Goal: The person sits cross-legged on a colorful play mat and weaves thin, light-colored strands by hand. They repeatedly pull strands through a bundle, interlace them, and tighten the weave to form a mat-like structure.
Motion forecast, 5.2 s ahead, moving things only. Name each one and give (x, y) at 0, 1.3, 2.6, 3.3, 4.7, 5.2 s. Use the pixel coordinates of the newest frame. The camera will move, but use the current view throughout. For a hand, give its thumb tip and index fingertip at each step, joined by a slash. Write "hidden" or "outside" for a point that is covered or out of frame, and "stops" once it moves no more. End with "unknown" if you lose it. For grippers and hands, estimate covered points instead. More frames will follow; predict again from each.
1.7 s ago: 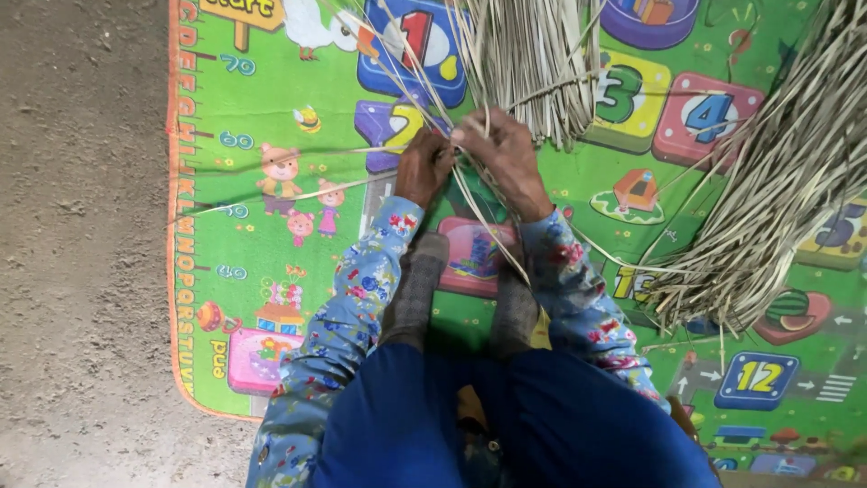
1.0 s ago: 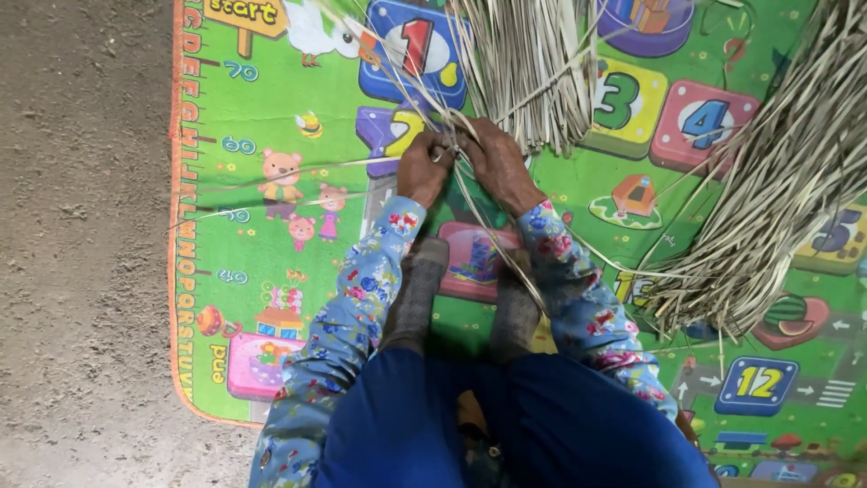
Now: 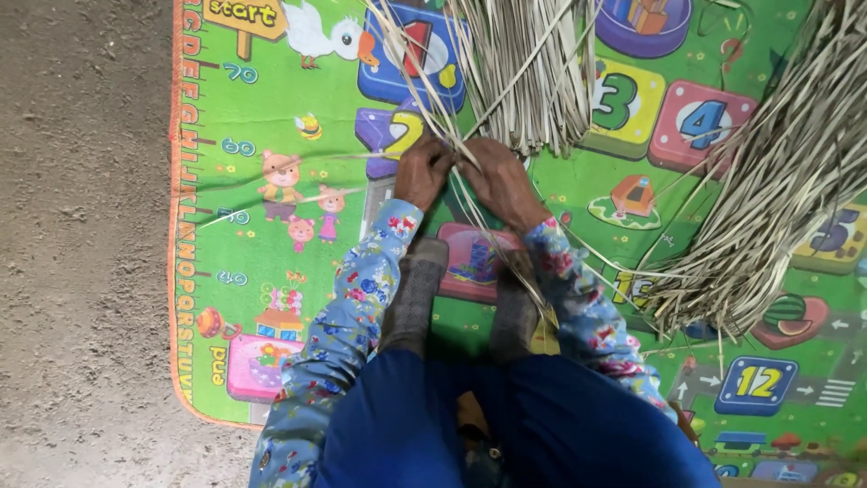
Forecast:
small bundle of pale interwoven strands: (455, 149) (460, 153) (458, 157) (458, 155) (453, 167) (452, 169)
left hand: (452, 153)/(450, 159) (461, 159)/(455, 162) (460, 156)/(453, 156) (461, 153)/(449, 158) (441, 119)/(438, 117) (449, 172)/(445, 174)
right hand: (456, 161)/(459, 157) (462, 173)/(473, 173) (519, 181)/(528, 164) (601, 175)/(618, 160) (456, 173)/(449, 189) (456, 170)/(448, 186)

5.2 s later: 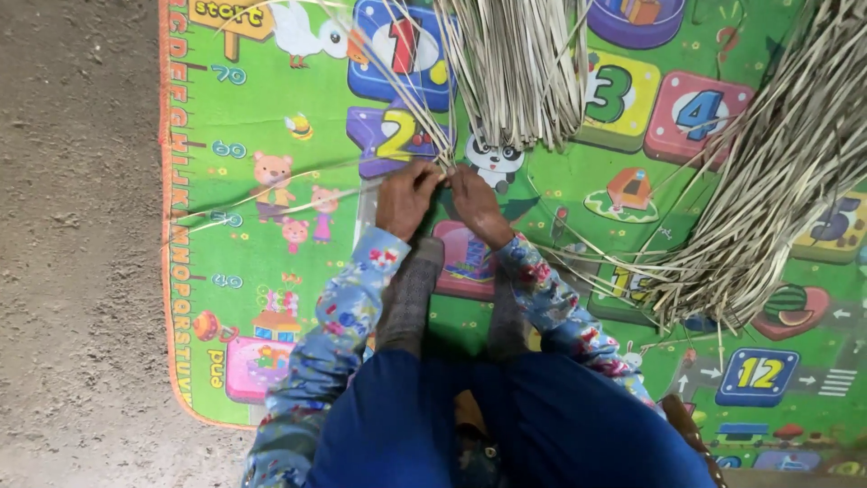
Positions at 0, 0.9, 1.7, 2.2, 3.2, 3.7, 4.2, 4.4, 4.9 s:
small bundle of pale interwoven strands: (447, 167) (445, 158) (447, 159) (469, 145) (458, 165) (457, 170) (455, 158) stops
left hand: (443, 170)/(440, 172) (436, 144)/(425, 140) (442, 109)/(445, 119) (428, 150)/(435, 138) (416, 30)/(434, 43) (445, 157)/(427, 140) (454, 148)/(443, 147) stops
right hand: (451, 168)/(444, 184) (453, 182)/(455, 170) (456, 171)/(451, 174) (482, 147)/(462, 166) (473, 179)/(460, 192) (466, 173)/(455, 186) (461, 174)/(465, 195) (479, 165)/(487, 151) (476, 155)/(479, 146)

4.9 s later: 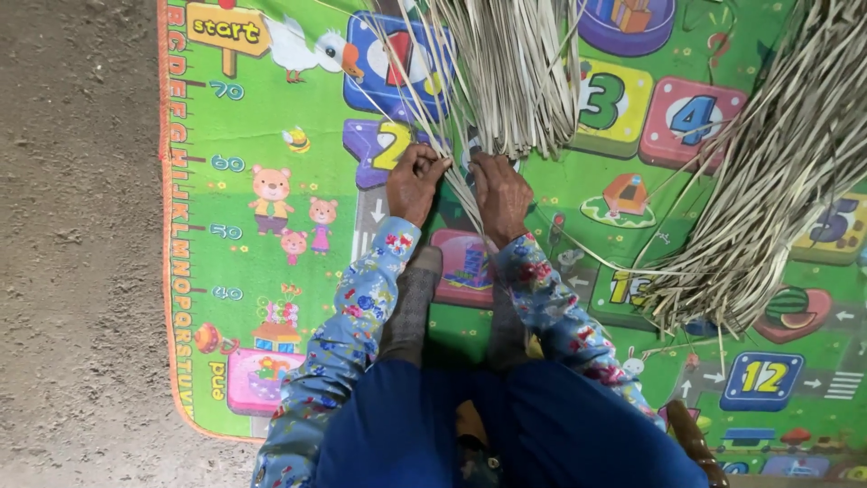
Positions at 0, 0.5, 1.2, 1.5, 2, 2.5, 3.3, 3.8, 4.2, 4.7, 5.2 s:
left hand: (446, 158)/(434, 158) (437, 159)/(426, 159) (434, 160)/(425, 161) (433, 161)/(424, 161) (447, 152)/(450, 147) (427, 157)/(431, 151) (473, 40)/(474, 34) (545, 79)/(559, 68) (562, 123)/(561, 129) (578, 164)/(576, 168) (554, 186)/(567, 190)
right hand: (470, 166)/(473, 156) (464, 163)/(473, 149) (472, 160)/(474, 144) (479, 164)/(479, 156) (479, 162)/(480, 156) (476, 160)/(482, 152) (376, 259)/(367, 256) (441, 234)/(415, 255) (426, 236)/(399, 197) (418, 245)/(419, 188) (403, 244)/(411, 191)

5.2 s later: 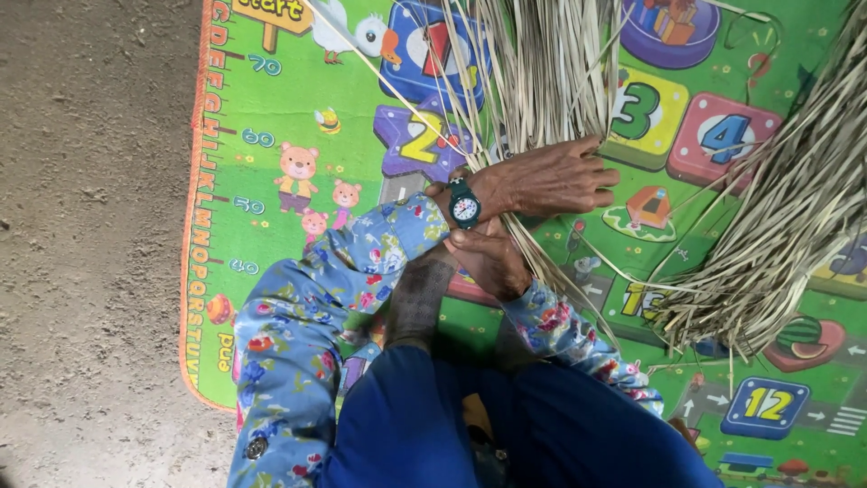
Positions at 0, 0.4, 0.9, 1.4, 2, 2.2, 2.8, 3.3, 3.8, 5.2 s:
left hand: (585, 188)/(599, 193) (584, 187)/(590, 193) (580, 188)/(584, 195) (579, 189)/(582, 196) (576, 191)/(575, 196) (575, 191)/(574, 196) (564, 188)/(574, 190) (465, 147)/(465, 141) (476, 155)/(473, 153) (507, 133)/(506, 140)
right hand: (435, 229)/(446, 178) (435, 233)/(447, 185) (437, 234)/(445, 180) (431, 234)/(442, 182) (428, 234)/(439, 182) (429, 234)/(439, 182) (429, 230)/(436, 180) (522, 178)/(524, 171) (493, 164)/(505, 156) (518, 152)/(517, 143)

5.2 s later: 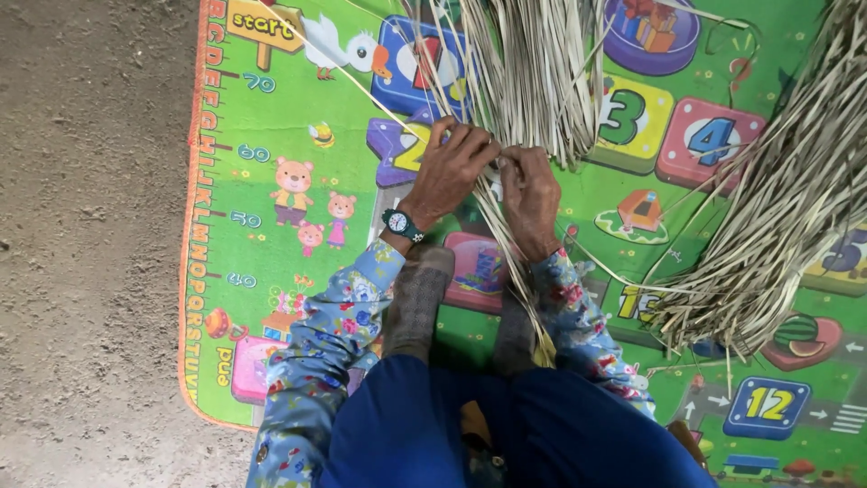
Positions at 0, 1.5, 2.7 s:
left hand: (494, 144)/(493, 150) (460, 166)/(455, 153) (457, 165)/(457, 166)
right hand: (506, 161)/(504, 153) (479, 156)/(485, 154) (460, 184)/(468, 176)

